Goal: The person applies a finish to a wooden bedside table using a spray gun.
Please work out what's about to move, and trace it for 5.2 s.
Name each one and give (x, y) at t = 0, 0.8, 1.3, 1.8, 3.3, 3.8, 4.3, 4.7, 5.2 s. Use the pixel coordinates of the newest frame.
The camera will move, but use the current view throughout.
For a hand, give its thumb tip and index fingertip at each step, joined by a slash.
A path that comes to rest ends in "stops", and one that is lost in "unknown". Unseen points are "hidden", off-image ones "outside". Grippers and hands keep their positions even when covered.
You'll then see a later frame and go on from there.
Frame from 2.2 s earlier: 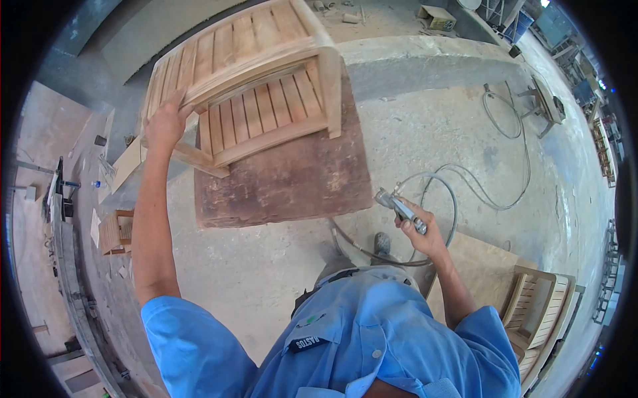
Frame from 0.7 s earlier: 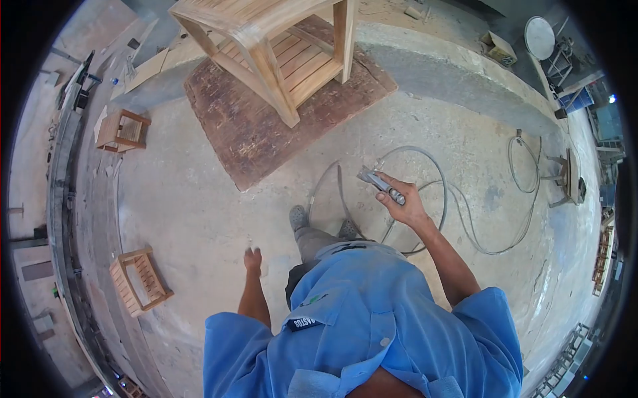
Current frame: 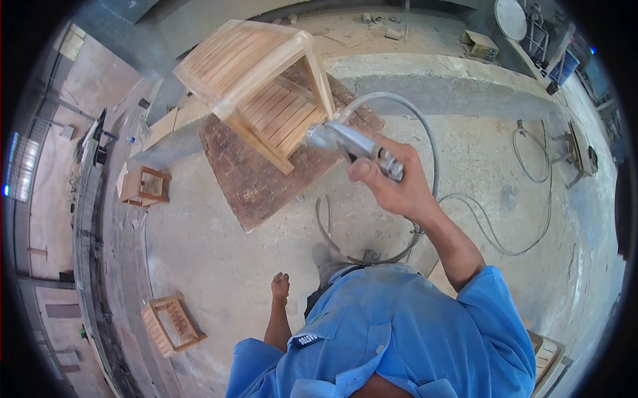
slatted wooden bedside table: (259, 92) (259, 92) (259, 92) (259, 92) (250, 77) (226, 63) (227, 65) (227, 63) (227, 58)
metal spray gun with hose: (354, 147) (404, 161) (400, 176) (432, 151) (372, 146) (309, 133) (303, 109) (291, 107) (290, 95)
left hand: (288, 277)/(282, 274) (298, 295)/(294, 293) (303, 309)/(298, 308) (291, 278)/(284, 275) (188, 60)/(186, 68) (170, 36)/(172, 49) (173, 31)/(173, 45) stops
right hand: (359, 166)/(351, 132) (396, 171)/(402, 152) (393, 180)/(399, 167) (429, 168)/(429, 141) (369, 150)/(373, 141) (306, 148)/(308, 127) (294, 121)/(305, 98) (282, 117)/(294, 97) (281, 95)/(292, 91)

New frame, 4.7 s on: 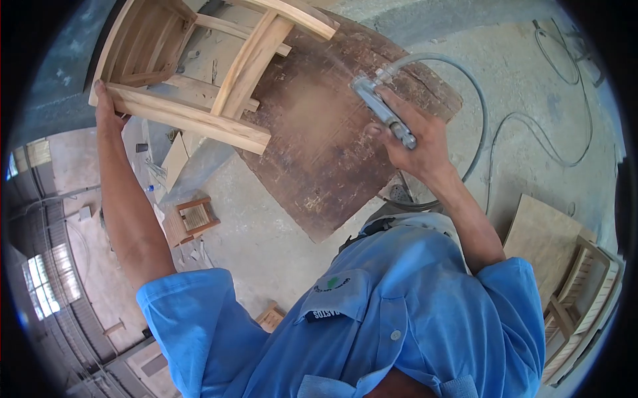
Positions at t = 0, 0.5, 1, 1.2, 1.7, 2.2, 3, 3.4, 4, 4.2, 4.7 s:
slatted wooden bedside table: (207, 68) (204, 61) (216, 64) (221, 56) (261, 29) (270, 12) (272, 28) (288, 72) (329, 108) stops
metal spray gun with hose: (383, 110) (337, 76) (315, 95) (366, 79) outside outside outside (500, 29) (533, 271) (480, 344) (418, 241)
left hand: (101, 79)/(112, 91) (104, 77)/(112, 93) (107, 69)/(116, 84) (108, 69)/(120, 83) (116, 69)/(128, 79) (123, 60)/(139, 66) (127, 68)/(148, 68) (165, 111)/(178, 104) (305, 207)/(289, 199) (368, 231)/(363, 231) (409, 298)/(411, 295)
right hand: (372, 131)/(380, 91) (325, 81)/(333, 68) (308, 101)/(311, 91) (362, 85)/(361, 78) outside outside outside (514, 30)/(494, 27) (547, 303)/(544, 244) (484, 356)/(490, 338) (421, 251)/(405, 231)

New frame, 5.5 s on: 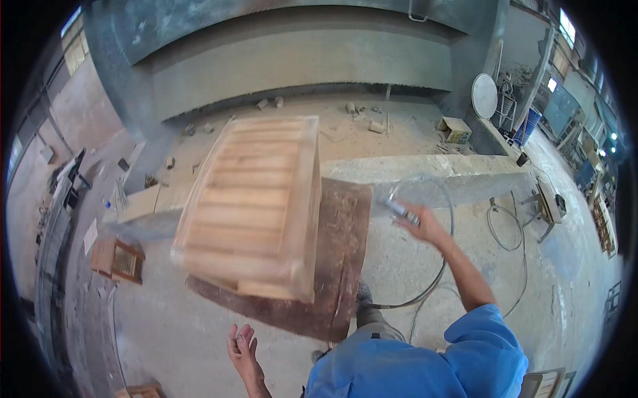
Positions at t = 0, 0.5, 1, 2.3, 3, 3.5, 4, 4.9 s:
slatted wooden bedside table: (254, 204) (260, 202) (245, 202) (177, 331) (84, 323) (81, 331) (94, 339) (95, 354)
metal spray gun with hose: (402, 211) (404, 13) hidden hidden hidden hidden hidden hidden
left hand: (238, 337)/(233, 328) (219, 264)/(223, 259) (200, 240)/(204, 252) (161, 357)/(183, 345) (89, 340)/(101, 336) (76, 354)/(82, 351) (94, 360)/(100, 361) (120, 386)/(127, 390)
right hand: (397, 223)/(396, 201) (398, 20)/(401, 13) (312, 86)/(309, 83) (88, 287)/(115, 235) (37, 273)/(45, 267) (62, 282)/(71, 284) (84, 304)/(92, 305) (99, 351)/(100, 350)

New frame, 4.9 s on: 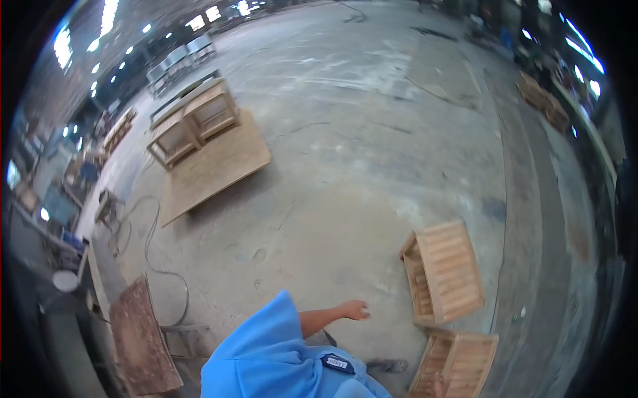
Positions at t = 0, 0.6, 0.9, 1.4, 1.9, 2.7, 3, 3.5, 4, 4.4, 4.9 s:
slatted wooden bedside table: (211, 109) (211, 109) (211, 109) (211, 109) (211, 109) (214, 111) (214, 117) (217, 133) (220, 135) (194, 154) (119, 221)
left hand: (369, 318)/(364, 311) (217, 250)/(216, 253) (197, 273)/(200, 276) (170, 216)/(172, 220) (162, 198)/(163, 202) (147, 176)/(147, 182) (155, 181)/(155, 187) (188, 140)/(187, 147) (189, 138)/(192, 149) (159, 156)/(165, 164) (95, 208)/(101, 216)
right hand: (434, 373)/(431, 375) (379, 254)/(381, 261) (309, 166)/(315, 166) (238, 144)/(246, 146) (223, 117)/(226, 121) (214, 100)/(217, 103) (218, 104)/(220, 111) (223, 113)/(222, 123) (234, 103)/(239, 109) (202, 114)/(210, 119) (118, 169)/(120, 174)

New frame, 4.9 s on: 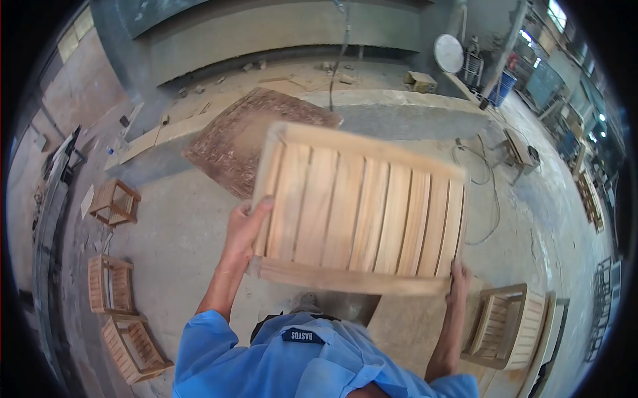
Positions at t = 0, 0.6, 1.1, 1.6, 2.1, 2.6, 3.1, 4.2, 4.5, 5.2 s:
slatted wooden bedside table: (361, 211) (267, 90) (259, 75) (253, 71) (253, 65) (260, 65) (262, 60) (262, 52) (256, 50) (254, 57)
metal spray gun with hose: (342, 8) (342, 8) (342, 8) (342, 8) outside outside (287, 14) (284, 13) (277, 18) (276, 15)
left hand: (273, 201)/(271, 206) (210, 121)/(213, 132) (197, 110)/(193, 120) (197, 102)/(191, 110) (194, 100)/(189, 111) (195, 106)/(187, 115) (197, 108)/(188, 118) (197, 111)/(189, 120) (197, 112)/(189, 121) (226, 202)/(229, 209)
right hand: (454, 261)/(449, 258) (333, 64)/(334, 70) (307, 44)/(312, 43) (338, 4)/outside outside outside/(341, 4) (284, 20)/(279, 16) (283, 19)/(276, 16) (276, 20)/(269, 21) (280, 21)/(269, 19)

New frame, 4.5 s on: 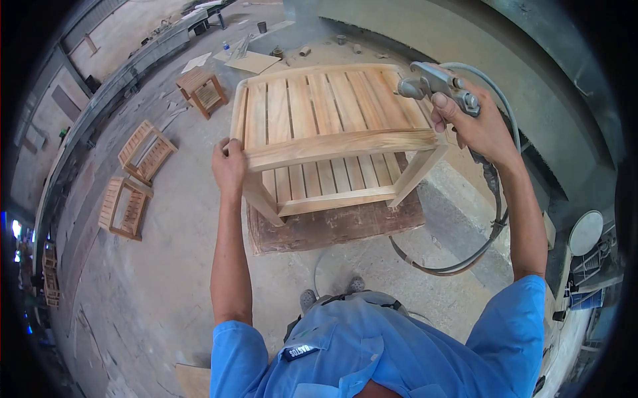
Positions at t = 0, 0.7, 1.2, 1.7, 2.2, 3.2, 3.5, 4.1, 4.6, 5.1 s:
slatted wooden bedside table: (334, 139) (291, 176) (291, 176) (291, 176) (329, 187) (316, 186) (314, 188) stops
metal spray gun with hose: (439, 88) (379, 128) (305, 131) (354, 198) (338, 195) (336, 211) (336, 184) (346, 181) (343, 177) (353, 180)
left hand: (234, 142)/(228, 139) (230, 237)/(235, 237) (249, 296)/(250, 296) (235, 278)/(238, 278) (260, 132)/(247, 116) (263, 131)/(250, 120) (262, 131)/(250, 120) stops
right hand: (431, 94)/(426, 73) (395, 157)/(395, 96) (325, 159)/(324, 98) (375, 210)/(382, 149) (330, 203)/(331, 183) (330, 219)/(330, 197) (328, 193)/(330, 172) (340, 192)/(344, 173) (336, 188)/(341, 169) (346, 191)/(350, 169)

